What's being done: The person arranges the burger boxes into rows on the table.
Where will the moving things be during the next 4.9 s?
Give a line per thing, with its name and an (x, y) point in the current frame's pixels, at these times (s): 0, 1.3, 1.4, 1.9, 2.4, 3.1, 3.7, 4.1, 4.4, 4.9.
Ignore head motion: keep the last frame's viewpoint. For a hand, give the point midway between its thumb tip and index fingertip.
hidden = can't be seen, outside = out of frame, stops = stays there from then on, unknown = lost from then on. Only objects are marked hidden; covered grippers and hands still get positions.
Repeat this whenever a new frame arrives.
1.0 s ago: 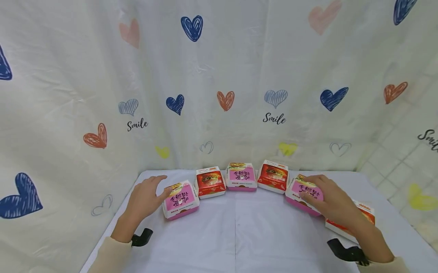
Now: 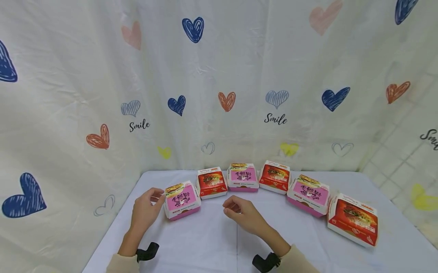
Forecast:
pink and white burger box: (182, 200) (182, 200) (182, 200) (181, 201) (181, 205) (185, 213) (188, 217) (192, 219) (195, 219) (202, 217)
left hand: (169, 195) (171, 196) (171, 197) (171, 198) (172, 202) (176, 209) (181, 213) (186, 215) (190, 214) (199, 214)
right hand: (229, 209) (203, 204) (202, 203) (201, 203) (201, 205) (206, 211) (208, 215) (212, 215) (216, 213) (222, 207)

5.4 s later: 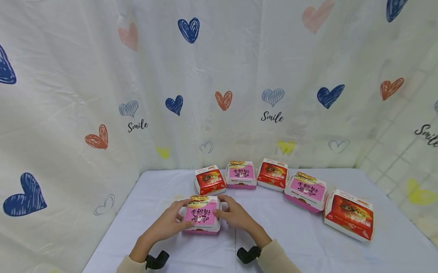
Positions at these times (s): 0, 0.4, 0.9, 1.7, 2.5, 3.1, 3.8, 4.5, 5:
left hand: (200, 211) (199, 213) (196, 212) (195, 211) (191, 208) (198, 211) stops

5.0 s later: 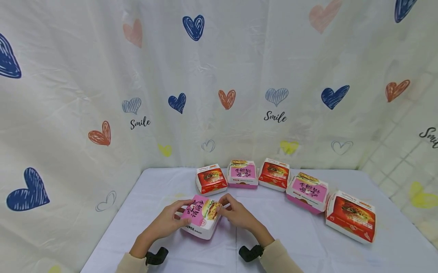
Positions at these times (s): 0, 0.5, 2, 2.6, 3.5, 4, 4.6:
left hand: (199, 211) (197, 211) (195, 206) (198, 206) (196, 205) (197, 205) (191, 199)

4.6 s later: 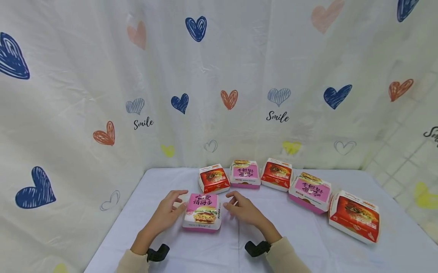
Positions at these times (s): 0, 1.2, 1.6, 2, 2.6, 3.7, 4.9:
left hand: (193, 198) (209, 181) (210, 180) (209, 180) (206, 177) stops
right hand: (230, 201) (230, 184) (229, 184) (227, 184) (221, 184) stops

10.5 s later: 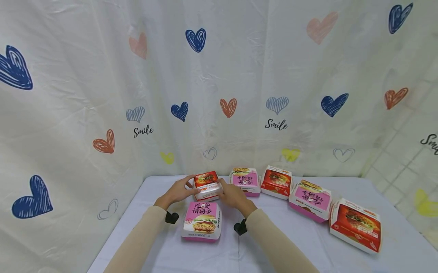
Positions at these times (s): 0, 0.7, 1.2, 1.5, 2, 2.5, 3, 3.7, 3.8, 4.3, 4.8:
left hand: (203, 183) (203, 183) (204, 183) (204, 183) (204, 183) (204, 183) (203, 179) (217, 170) (221, 168) (236, 171) (246, 180)
right hand: (222, 188) (223, 187) (223, 187) (223, 188) (223, 188) (224, 188) (226, 190) (246, 182) (250, 180) (261, 181) (261, 184)

